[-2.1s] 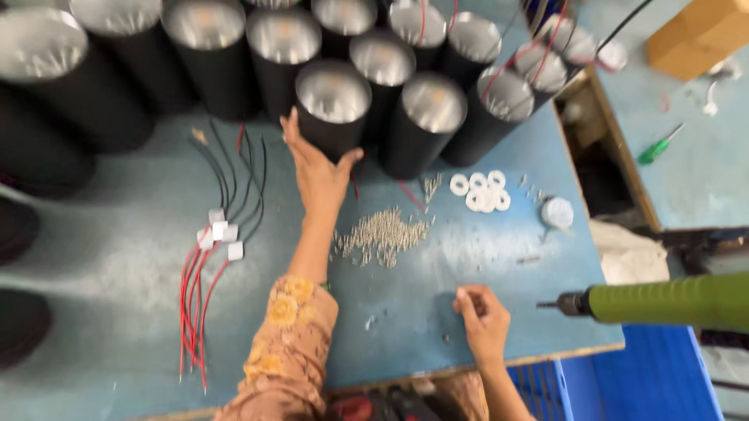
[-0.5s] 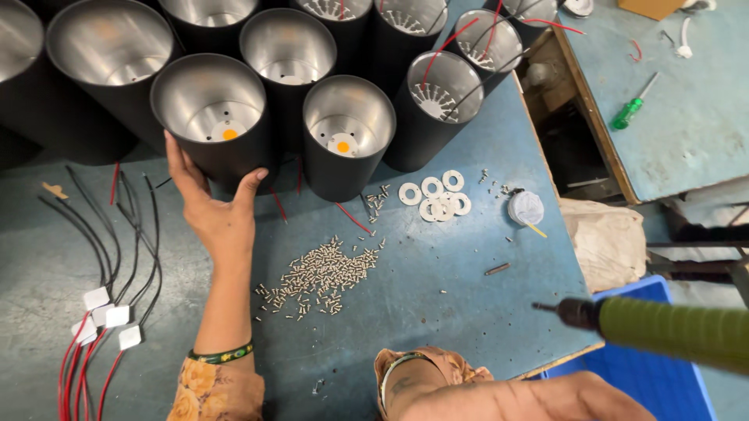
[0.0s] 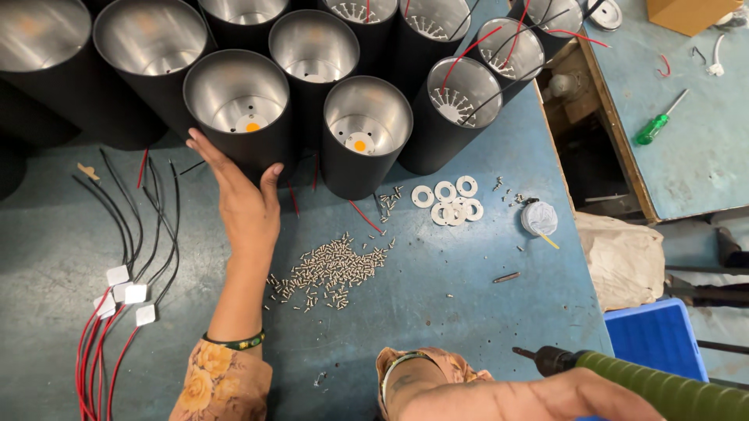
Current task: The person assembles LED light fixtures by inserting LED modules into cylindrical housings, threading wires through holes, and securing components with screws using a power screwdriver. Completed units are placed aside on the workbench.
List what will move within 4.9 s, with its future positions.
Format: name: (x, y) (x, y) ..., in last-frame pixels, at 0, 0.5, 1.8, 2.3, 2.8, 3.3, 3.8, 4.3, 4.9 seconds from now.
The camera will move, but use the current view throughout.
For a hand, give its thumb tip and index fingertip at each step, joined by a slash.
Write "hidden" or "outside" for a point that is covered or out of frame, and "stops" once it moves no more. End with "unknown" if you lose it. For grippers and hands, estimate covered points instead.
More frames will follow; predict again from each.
black cylindrical housing with LED fitted: (243, 115) (267, 93) (257, 150) stops
black cylindrical housing with drilled plate: outside outside outside outside outside outside outside outside (434, 412)
left hand: (282, 164)/(192, 135) (294, 157)/(222, 112) outside outside outside outside outside (321, 356)/(343, 342) (340, 355)/(338, 318)

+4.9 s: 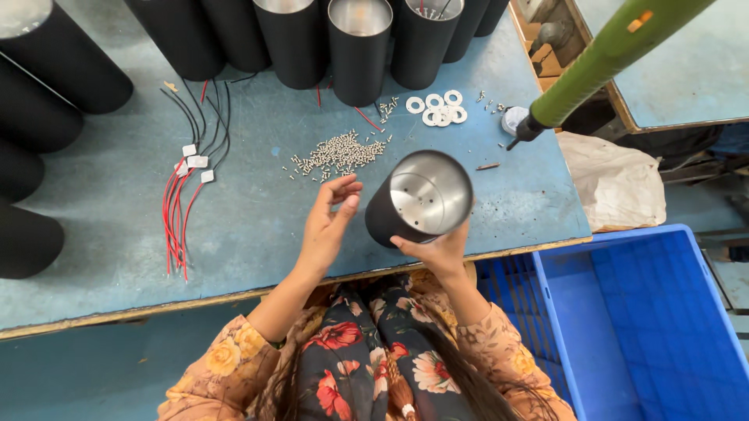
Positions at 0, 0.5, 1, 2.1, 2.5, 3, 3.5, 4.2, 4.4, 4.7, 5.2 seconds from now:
black cylindrical housing with drilled plate: (419, 200) (400, 203) (404, 202) (394, 204) stops
LED module with red and black wires: (207, 177) (207, 177) (214, 176) (423, 279) (468, 285) (470, 258) (468, 261) stops
left hand: (355, 200)/(354, 181) (281, 165)/(285, 159) (217, 176)/(198, 171) (416, 284)/(413, 268) (454, 289)/(462, 282) (456, 261)/(461, 252) (453, 262)/(456, 256) stops
right hand: (395, 239)/(439, 191) (418, 242)/(449, 187) (482, 205)/(461, 183) (488, 216)/(474, 207) (516, 209)/(519, 203) (517, 152)/(536, 139) (520, 128)/(524, 128) (520, 135)/(520, 136) (520, 137)/(518, 139) (526, 133)/(521, 136) (533, 132)/(533, 128)

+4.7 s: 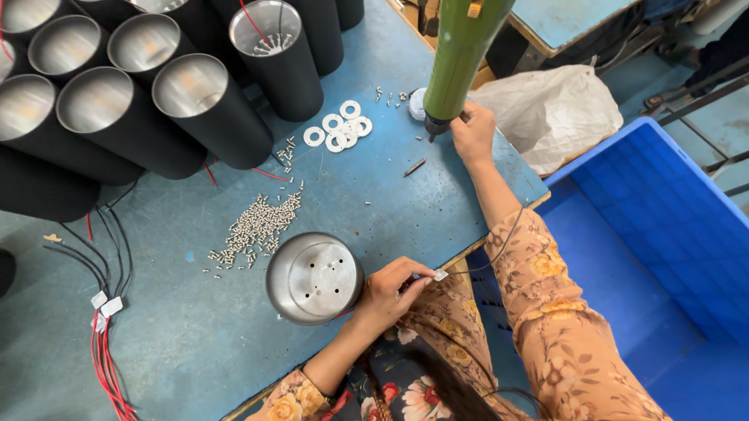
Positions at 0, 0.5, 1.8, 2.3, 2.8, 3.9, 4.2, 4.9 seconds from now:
LED module with red and black wires: (440, 275) (442, 274) (440, 276) (441, 283) (442, 283) (445, 291) (446, 289) (453, 278)
thin yellow paste applicator stick: hidden (447, 101) (497, 178) (463, 280) (458, 288) (466, 292) (466, 293) (488, 207)
left hand: (428, 280)/(426, 273) (430, 278)/(429, 273) (426, 282)/(423, 276) (429, 285)/(421, 277) (430, 289)/(420, 283) (429, 295)/(413, 294) (430, 294)/(416, 293) (439, 285)/(431, 281)
right hand: (446, 102)/(443, 107) (453, 98)/(452, 93) (519, 176)/(521, 173) (483, 280)/(482, 272) (484, 285)/(475, 284) (494, 288)/(488, 290) (492, 291)/(488, 295) (494, 202)/(495, 197)

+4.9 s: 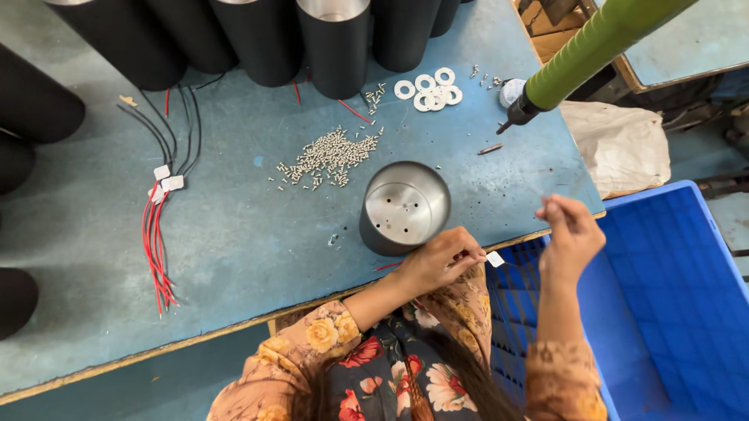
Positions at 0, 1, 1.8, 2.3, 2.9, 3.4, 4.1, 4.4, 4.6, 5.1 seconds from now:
LED module with red and black wires: (495, 258) (499, 254) (510, 272) (488, 264) (439, 245) (461, 253) (480, 259) (500, 241) (537, 240) (507, 171)
thin yellow paste applicator stick: (545, 205) (527, 105) hidden hidden hidden hidden hidden hidden hidden hidden
left hand: (478, 261)/(473, 255) (483, 256)/(478, 244) (490, 269)/(484, 260) (468, 264)/(457, 252) (418, 245)/(404, 231) (430, 251)/(417, 233) (434, 280)/(406, 192) (406, 241)/(360, 150) (434, 281)/(382, 162) (430, 248)/(396, 160)
right hand: (550, 204)/(553, 199) (527, 115)/(536, 103) (546, 280)/(537, 256) (537, 275)/(535, 261) (498, 265)/(505, 241) (476, 270)/(475, 262) (475, 254)/(471, 248) (497, 234)/(496, 231) (523, 205)/(520, 202) (527, 137)/(525, 127)

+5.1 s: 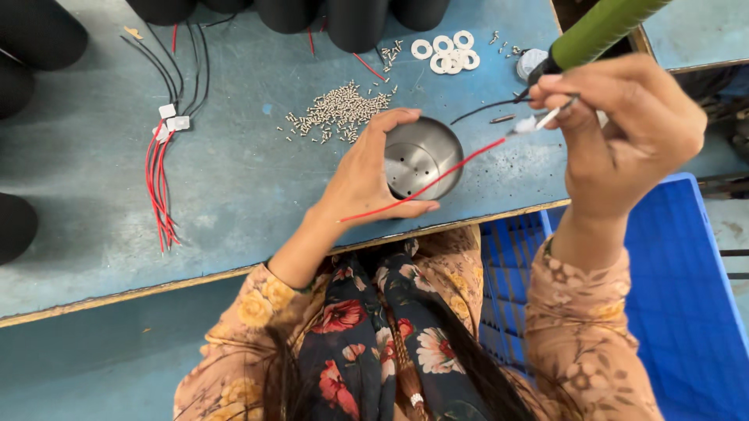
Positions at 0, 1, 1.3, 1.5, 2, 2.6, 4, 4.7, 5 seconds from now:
black cylindrical housing with drilled plate: (419, 161) (399, 174) stops
LED module with red and black wires: (527, 125) (452, 127) (423, 125) (407, 98) (443, 116) (468, 147) (437, 164) (425, 156) (413, 153)
left hand: (435, 208)/(410, 115) (416, 217)/(415, 203) (408, 211)/(409, 199) (379, 175)/(384, 175) (351, 141)/(351, 123) (377, 146)/(377, 135) (385, 181)/(377, 176) (384, 175)/(376, 175) (377, 169)/(376, 174)
right hand: (553, 89)/(552, 79) (460, 127)/(468, 123) (438, 126)/(438, 124) (430, 127)/(426, 128) (440, 143)/(458, 140) (440, 151)/(462, 144) (442, 145)/(452, 143) (435, 140)/(445, 132) (423, 148)/(431, 139)

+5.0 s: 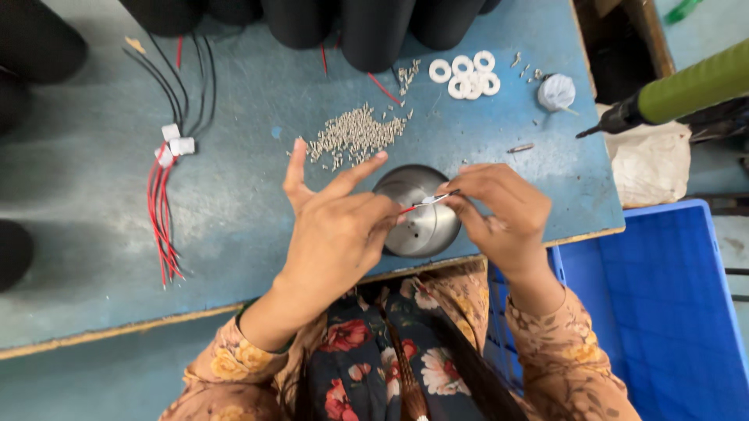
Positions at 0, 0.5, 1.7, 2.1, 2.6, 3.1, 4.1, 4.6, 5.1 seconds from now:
black cylindrical housing with drilled plate: (415, 212) (415, 212) (415, 212) (415, 212) (415, 212) (415, 212) (415, 212) (413, 233) (449, 280)
LED module with red and black wires: (432, 200) (414, 178) (399, 220) (402, 222) (404, 215) (404, 225) (424, 226) (423, 224) (456, 274)
left hand: (393, 215)/(391, 220) (390, 220)/(377, 217) (388, 243)/(375, 215) (405, 230)/(400, 216) (405, 228)/(407, 202) (406, 243)/(408, 215) (428, 243)/(429, 214) (426, 244)/(423, 215) (456, 296)/(465, 268)
right hand: (442, 194)/(451, 187) (419, 208)/(431, 196) (429, 252)/(438, 240) (431, 253)/(436, 241) (429, 265)/(433, 238) (431, 228)/(441, 220) (444, 273)/(448, 213) (390, 287)/(445, 190) (424, 326)/(476, 231)

